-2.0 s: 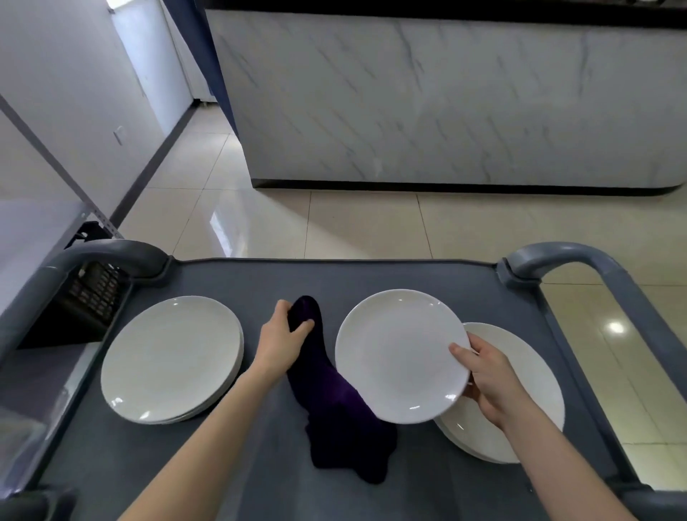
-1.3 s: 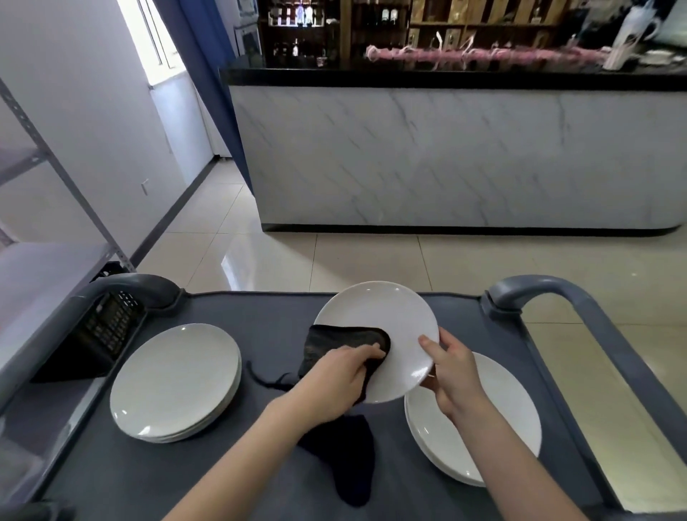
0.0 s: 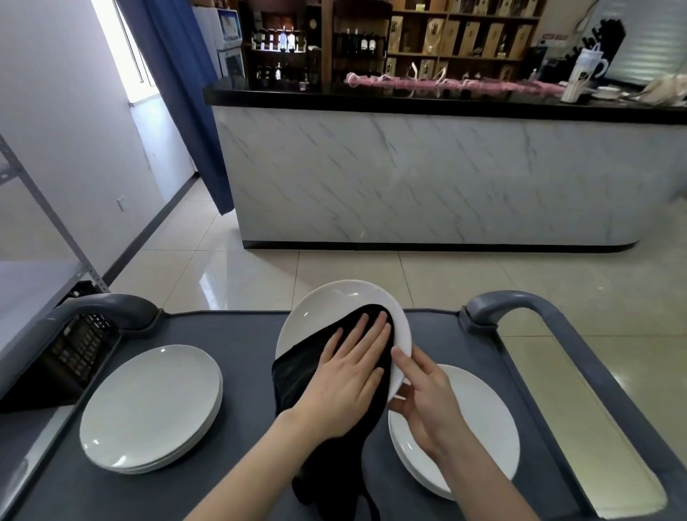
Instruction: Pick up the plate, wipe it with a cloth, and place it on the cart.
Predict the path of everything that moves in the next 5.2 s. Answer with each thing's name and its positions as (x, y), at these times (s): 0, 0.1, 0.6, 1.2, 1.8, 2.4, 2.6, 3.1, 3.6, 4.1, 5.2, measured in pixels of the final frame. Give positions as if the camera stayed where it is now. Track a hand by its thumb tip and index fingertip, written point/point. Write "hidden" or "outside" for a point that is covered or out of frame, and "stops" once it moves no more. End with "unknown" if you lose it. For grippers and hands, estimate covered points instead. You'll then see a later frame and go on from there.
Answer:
white round plate: (343, 342) (342, 341) (373, 342) (359, 329) (370, 346) (386, 370) (388, 380) (364, 363) (362, 369) (364, 394) (355, 348)
black and purple cloth: (327, 408) (322, 411) (335, 412) (340, 413) (348, 407) (346, 412) (349, 417) (325, 414) (317, 416) (292, 426) (302, 417)
left hand: (377, 363)/(387, 320) (383, 354)/(394, 312) (354, 349)/(347, 304) (399, 365)/(416, 323) (360, 327)/(349, 279) (345, 321)/(341, 324) (358, 326)/(350, 328) (308, 327)/(310, 330) (312, 317)/(310, 316) (322, 333)/(318, 341) (297, 305)/(288, 327)
right hand: (390, 349)/(379, 336) (388, 354)/(375, 341) (413, 348)/(406, 331) (406, 339)/(394, 323) (403, 370)/(395, 341) (396, 320)/(385, 317) (374, 326)/(368, 322) (414, 323)/(403, 322) (397, 315)/(389, 325) (369, 338)/(368, 325) (408, 306)/(411, 340)

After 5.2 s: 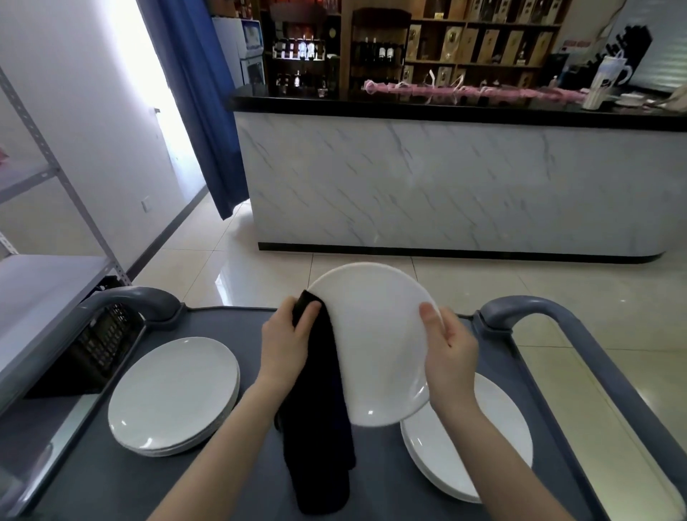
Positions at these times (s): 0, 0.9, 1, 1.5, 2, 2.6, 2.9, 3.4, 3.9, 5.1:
white round plate: (370, 344) (364, 361) (366, 360) (362, 355) (369, 399) (371, 350) (381, 386) (363, 370) (361, 348) (362, 396)
black and purple cloth: (318, 408) (309, 416) (309, 414) (311, 409) (293, 421) (309, 422) (307, 416) (298, 419) (308, 423) (285, 426)
left hand: (315, 301)/(306, 322) (310, 321)/(310, 330) (313, 321)/(311, 329) (317, 302)/(304, 323) (346, 329)/(336, 337) (310, 324)/(308, 338) (346, 321)/(330, 330) (313, 320)/(308, 330) (301, 326)/(299, 346) (337, 331)/(326, 338)
right hand: (423, 304)/(425, 337) (413, 313)/(403, 321) (414, 312)/(405, 318) (415, 309)/(405, 320) (366, 328)/(365, 332) (419, 300)/(413, 310) (380, 314)/(376, 323) (394, 315)/(400, 315) (416, 307)/(407, 326) (361, 330)/(363, 333)

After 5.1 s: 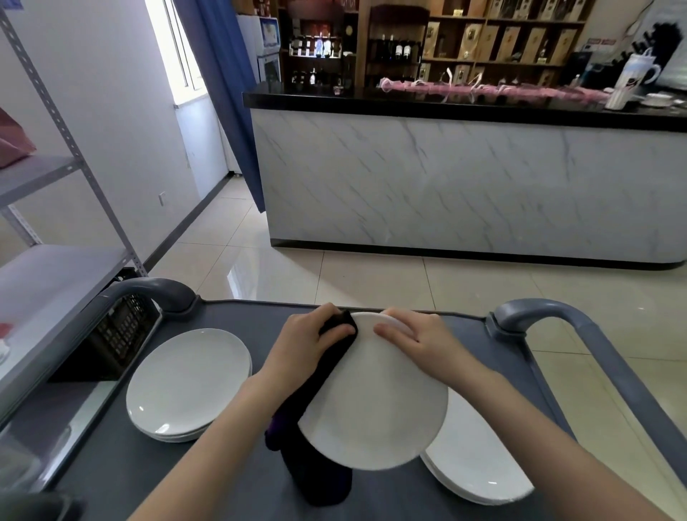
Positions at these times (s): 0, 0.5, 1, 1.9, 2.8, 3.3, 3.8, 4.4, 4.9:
white round plate: (374, 391) (369, 351) (366, 351) (367, 346) (363, 333) (352, 336) (369, 340) (388, 338) (387, 344)
black and purple cloth: (297, 417) (315, 416) (313, 415) (318, 421) (322, 422) (315, 424) (315, 413) (318, 404) (326, 408)
left hand: (350, 326)/(339, 332) (314, 323)/(314, 332) (312, 316)/(310, 320) (310, 331)/(310, 337) (306, 328)/(304, 333) (289, 329)/(296, 345) (283, 322)/(288, 347) (383, 368)/(396, 333) (373, 334)/(371, 298)
right hand: (374, 326)/(375, 329) (419, 317)/(410, 332) (409, 306)/(409, 332) (420, 302)/(410, 315) (428, 307)/(413, 319) (362, 406)/(359, 351) (376, 370)/(362, 352) (413, 342)/(400, 332) (414, 344)/(398, 333)

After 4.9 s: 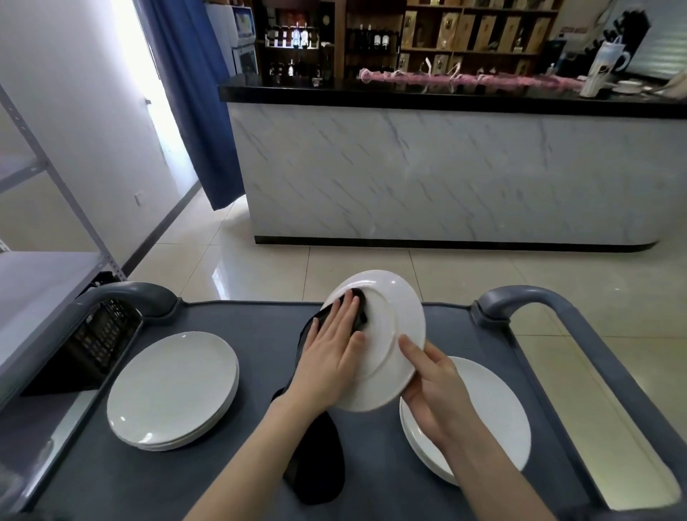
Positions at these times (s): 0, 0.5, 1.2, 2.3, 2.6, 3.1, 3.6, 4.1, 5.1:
white round plate: (374, 339) (363, 323) (379, 311) (385, 318) (363, 323) (360, 331) (316, 347) (271, 364) (175, 384)
black and purple cloth: (313, 408) (318, 393) (304, 400) (314, 410) (321, 410) (330, 435) (325, 433) stops
left hand: (359, 330)/(357, 293) (388, 354)/(392, 314) (351, 354)/(346, 316) (361, 361)/(359, 327) (378, 355)/(383, 317) (328, 362)/(328, 332) (275, 340)/(259, 324) (218, 381)/(207, 358) (112, 406)/(100, 385)
right hand: (400, 338)/(384, 328) (403, 322)/(381, 313) (410, 315)/(395, 305) (413, 321)/(402, 312) (392, 329)/(376, 318) (371, 341)/(364, 338) (318, 385)/(299, 364) (297, 381)/(297, 362) (224, 375)/(227, 358)

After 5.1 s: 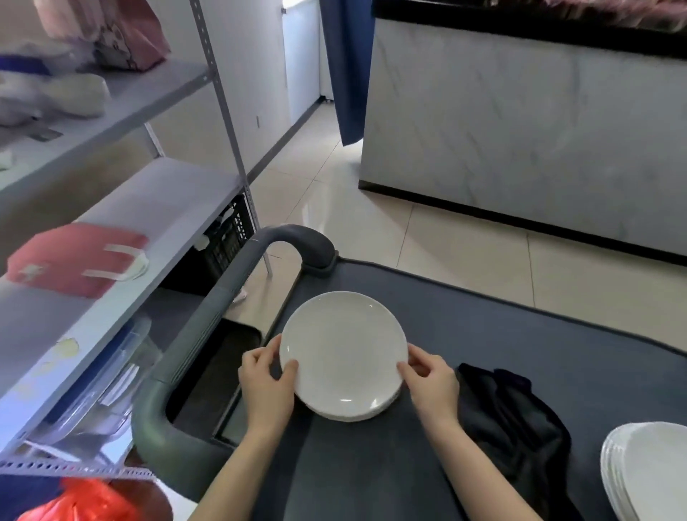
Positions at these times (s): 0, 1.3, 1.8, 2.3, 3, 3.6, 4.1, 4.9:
black and purple cloth: (512, 440) (512, 440) (512, 440) (512, 440) (512, 440) (508, 465) (574, 470) (630, 450)
white round plate: (659, 475) (659, 475) (633, 488) (624, 491) (596, 424) (568, 429) (563, 411) (588, 390)
left hand: (292, 361)/(280, 335) (580, 426)/(597, 421) (647, 492)/(646, 460) (636, 499)/(647, 475) (570, 412)/(569, 393) (501, 384)/(493, 380) (571, 352)/(589, 350) (673, 488)/(682, 429)
right hand: (401, 363)/(403, 343) (686, 455)/(678, 442) outside outside outside (677, 456)/(673, 433) (682, 447)/(685, 427) outside

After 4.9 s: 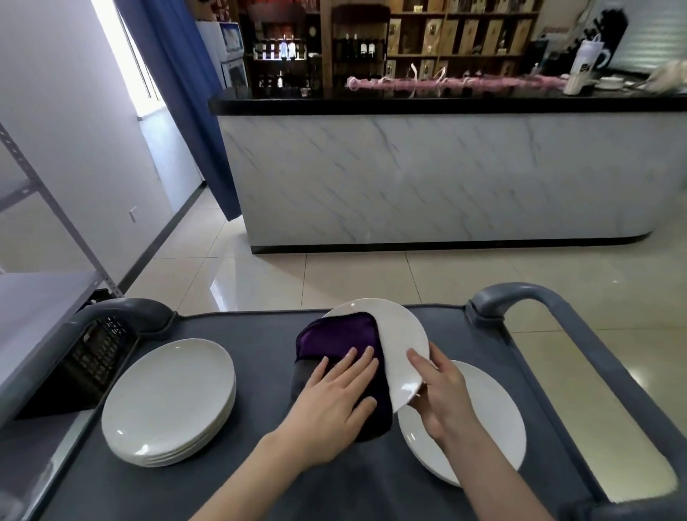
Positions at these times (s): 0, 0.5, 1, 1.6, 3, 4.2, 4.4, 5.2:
black and purple cloth: (339, 378) (328, 379) (345, 394) (328, 399) (330, 422) (319, 418) (315, 412) (307, 422)
white round plate: (376, 354) (371, 371) (363, 345) (374, 356) (394, 397) (386, 397) (374, 364) (364, 380)
left hand: (374, 394)/(379, 352) (371, 347)/(369, 308) (402, 400)/(412, 353) (338, 354)/(339, 314) (359, 353)/(368, 342) (355, 338)/(354, 331) (323, 322)/(322, 319) (312, 339)/(314, 325)
right hand: (406, 351)/(402, 338) (407, 356)/(398, 342) (408, 341)/(396, 336) (410, 347)/(407, 329) (375, 346)/(367, 346) (386, 335)/(380, 335) (417, 322)/(410, 315) (412, 333)/(398, 345)

